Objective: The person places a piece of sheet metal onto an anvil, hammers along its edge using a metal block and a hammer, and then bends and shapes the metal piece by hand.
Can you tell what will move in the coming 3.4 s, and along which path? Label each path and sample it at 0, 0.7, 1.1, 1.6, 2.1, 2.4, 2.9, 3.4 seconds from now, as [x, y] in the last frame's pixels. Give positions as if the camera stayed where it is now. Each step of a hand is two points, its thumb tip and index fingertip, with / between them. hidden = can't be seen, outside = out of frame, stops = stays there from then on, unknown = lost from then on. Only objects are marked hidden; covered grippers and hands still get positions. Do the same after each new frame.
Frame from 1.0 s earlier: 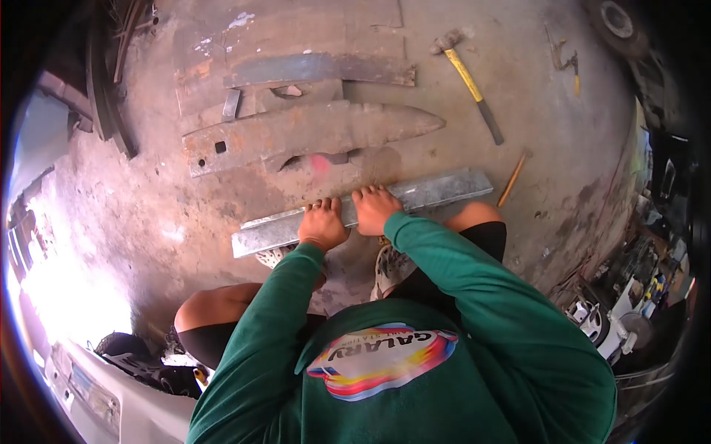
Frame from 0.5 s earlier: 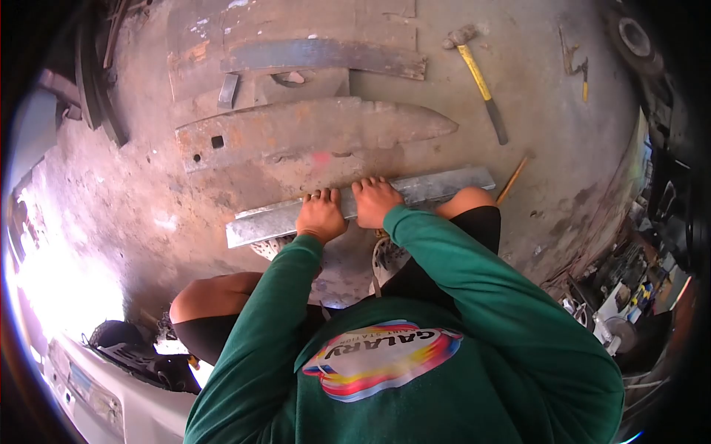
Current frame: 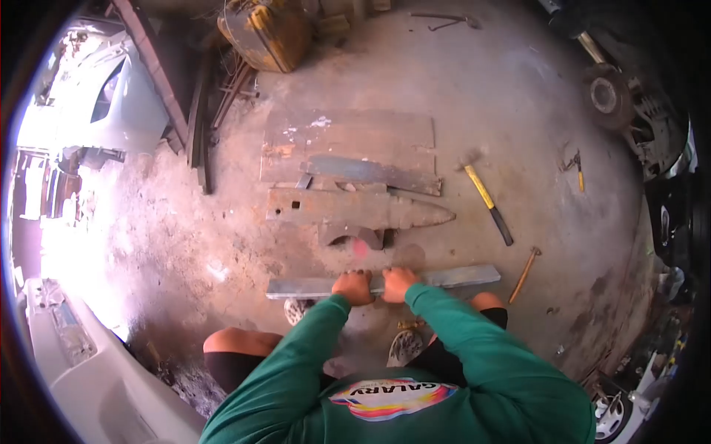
long folded sheet metal piece: [382, 283] [202, 185] [217, 229] [224, 228] [225, 246] [251, 253] [317, 226] [324, 211]
left hand: [372, 297]/[365, 278] [230, 225]/[238, 206] [152, 237]/[177, 215] [166, 238]/[195, 211] [205, 262]/[213, 244] [238, 247]/[242, 235] [308, 220]/[318, 215] [326, 204]/[301, 211]
right hand: [386, 295]/[389, 277] [258, 268]/[282, 223] [336, 257]/[346, 246] [304, 236]/[325, 249] [275, 250]/[277, 257] [371, 268]/[377, 266] [512, 323]/[512, 326] [501, 285]/[506, 283]

